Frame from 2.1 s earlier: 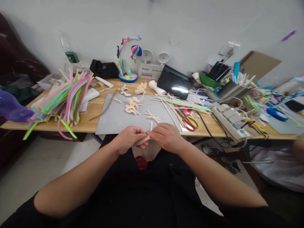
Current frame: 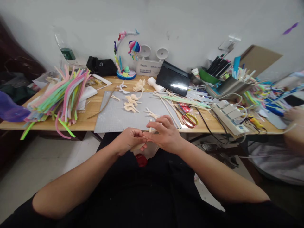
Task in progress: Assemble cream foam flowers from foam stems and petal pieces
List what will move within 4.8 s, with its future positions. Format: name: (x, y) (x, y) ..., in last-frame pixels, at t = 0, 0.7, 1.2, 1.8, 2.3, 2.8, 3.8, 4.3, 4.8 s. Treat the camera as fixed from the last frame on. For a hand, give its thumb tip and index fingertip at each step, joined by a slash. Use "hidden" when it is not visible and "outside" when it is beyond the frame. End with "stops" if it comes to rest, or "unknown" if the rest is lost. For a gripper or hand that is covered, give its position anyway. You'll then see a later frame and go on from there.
cream pipe-cleaner petal: (142, 142) (137, 137) (142, 138) (145, 138) (146, 143) (140, 128) (140, 133) (141, 128) (137, 129)
left hand: (149, 139)/(146, 141) (136, 131)/(136, 138) (147, 140)/(144, 145) (142, 141)/(140, 147) (142, 146)/(141, 152) (134, 130)/(137, 135) (138, 134)/(137, 138) (137, 132)/(138, 138) (135, 134)/(135, 137)
right hand: (149, 137)/(146, 135) (150, 135)/(149, 135) (146, 139)/(147, 140) (153, 135)/(152, 138) (149, 134)/(148, 136) (142, 136)/(140, 138) (143, 139)/(142, 139) (141, 132)/(140, 135) (140, 133)/(140, 133)

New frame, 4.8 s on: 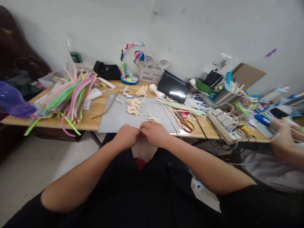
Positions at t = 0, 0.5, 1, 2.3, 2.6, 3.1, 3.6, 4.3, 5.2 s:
cream pipe-cleaner petal: (141, 130) (144, 137) (144, 135) (148, 125) (150, 128) (149, 134) (149, 135) (149, 134) (147, 137)
left hand: (139, 134)/(138, 138) (139, 139)/(138, 143) (139, 136)/(140, 139) (145, 132)/(146, 137) (148, 134)/(149, 141) (148, 139)/(151, 144) (147, 141)/(148, 148) (146, 139)/(147, 147) (146, 143)/(146, 149)
right hand: (144, 133)/(144, 134) (146, 134)/(145, 135) (145, 136)/(145, 139) (147, 128)/(149, 132) (149, 125)/(149, 132) (147, 129)/(148, 140) (148, 130)/(147, 142) (154, 125)/(154, 139) (147, 128)/(146, 138)

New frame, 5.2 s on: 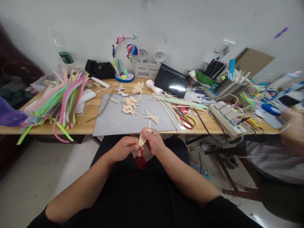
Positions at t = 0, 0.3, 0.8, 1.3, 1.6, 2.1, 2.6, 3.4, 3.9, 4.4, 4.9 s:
cream pipe-cleaner petal: (142, 139) (142, 139) (143, 139) (138, 125) (136, 123) (133, 123) (125, 106) (122, 107) stops
short cream pipe-cleaner piece: (149, 125) (149, 125) (149, 125) (149, 125) (149, 125) (149, 125) (149, 125) (149, 125) (147, 122) (147, 105) (151, 112)
short cream pipe-cleaner piece: hidden hidden hidden hidden hidden hidden hidden hidden (155, 92) (154, 94) (153, 102)
left hand: (140, 147)/(142, 152) (140, 147)/(142, 153) (142, 145)/(144, 149) (140, 132)/(143, 134) (138, 129)/(139, 128) (131, 114)/(133, 117) (126, 98)/(124, 99) (153, 106)/(149, 107) (149, 118)/(147, 121) (151, 100)/(149, 100) (152, 102)/(152, 105)
right hand: (141, 131)/(141, 141) (142, 131)/(144, 139) (144, 126)/(146, 137) (139, 133)/(137, 130) (139, 126)/(137, 127) (137, 121)/(137, 125) (147, 93)/(145, 93) (152, 113)/(152, 114) (154, 100)/(155, 98) (154, 99)/(153, 100) (163, 102)/(163, 104)

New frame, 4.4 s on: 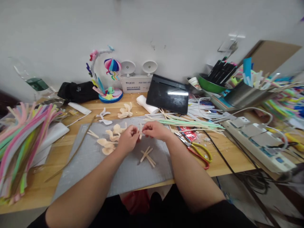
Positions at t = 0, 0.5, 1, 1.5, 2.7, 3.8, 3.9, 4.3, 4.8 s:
long cream pipe-cleaner stem: (175, 137) (175, 137) (156, 125) (156, 124) (154, 110) (133, 125) (133, 125) (130, 125) (128, 122)
short cream pipe-cleaner piece: (140, 132) (148, 138) stops
short cream pipe-cleaner piece: (142, 129) (134, 143) stops
left hand: (141, 133)/(139, 133) (142, 137)/(143, 139) (142, 137)/(144, 140) (143, 138)/(144, 140) (149, 147)/(154, 139) (124, 122)/(124, 125) (123, 122)/(124, 124) (122, 123)/(123, 127) (112, 119)/(113, 122)
right hand: (145, 131)/(145, 132) (160, 130)/(160, 130) (161, 129)/(158, 127) (160, 129)/(157, 125) (154, 105)/(154, 103) (134, 126)/(133, 127) (133, 128)/(132, 128) (127, 133)/(125, 123) (134, 125)/(131, 127)

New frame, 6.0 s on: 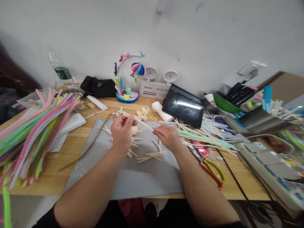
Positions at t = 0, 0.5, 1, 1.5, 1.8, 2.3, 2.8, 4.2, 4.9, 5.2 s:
long cream pipe-cleaner stem: (144, 124) (136, 127) (146, 148) (146, 140) (143, 138) (144, 140) (147, 144) (148, 150) (149, 154) (150, 152)
short cream pipe-cleaner piece: (156, 144) (156, 144) (156, 144) (159, 137) (162, 132) (159, 131) (160, 125) (164, 125) (167, 125) (168, 123)
left hand: (132, 116)/(131, 119) (150, 128)/(150, 128) (158, 139)/(156, 140) (152, 129)/(148, 131) (151, 129)/(146, 128) (152, 132)/(149, 132) (154, 138)/(159, 131) (158, 141)/(161, 133) (160, 145)/(164, 139) (159, 143)/(162, 142)
right hand: (154, 133)/(151, 131) (154, 131)/(155, 132) (159, 131)/(160, 131) (161, 142)/(160, 144) (162, 131)/(165, 133) (157, 134)/(161, 135) (161, 125)/(163, 127) (163, 125)/(165, 127) (167, 128)/(168, 130) (166, 125)/(166, 128)

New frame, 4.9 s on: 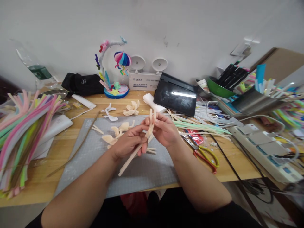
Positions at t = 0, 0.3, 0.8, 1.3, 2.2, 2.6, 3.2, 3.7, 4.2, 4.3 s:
long cream pipe-cleaner stem: (136, 151) (138, 148) (137, 140) (137, 132) (139, 140) (140, 141) (135, 143) (130, 143) (133, 141) (133, 141)
short cream pipe-cleaner piece: (152, 118) (154, 115) (152, 115) (134, 108) (136, 111) (137, 111) (137, 112) (146, 120) stops
short cream pipe-cleaner piece: (151, 138) (151, 138) (151, 138) (146, 143) (146, 123) (141, 128) (138, 130) (142, 127) stops
left hand: (148, 139)/(152, 132) (147, 137)/(150, 136) (148, 129)/(146, 130) (136, 121)/(134, 122) (140, 123)/(137, 125) (140, 124)/(138, 126) (141, 125)/(138, 126) (144, 126)/(142, 130) stops
right hand: (153, 121)/(154, 123) (153, 118)/(153, 121) (150, 119)/(152, 121) (151, 142)/(148, 143) (145, 126)/(149, 125) (141, 129)/(143, 130) (143, 130)/(142, 132) (150, 123)/(149, 124) (148, 125)/(146, 125) (145, 127)/(144, 127)

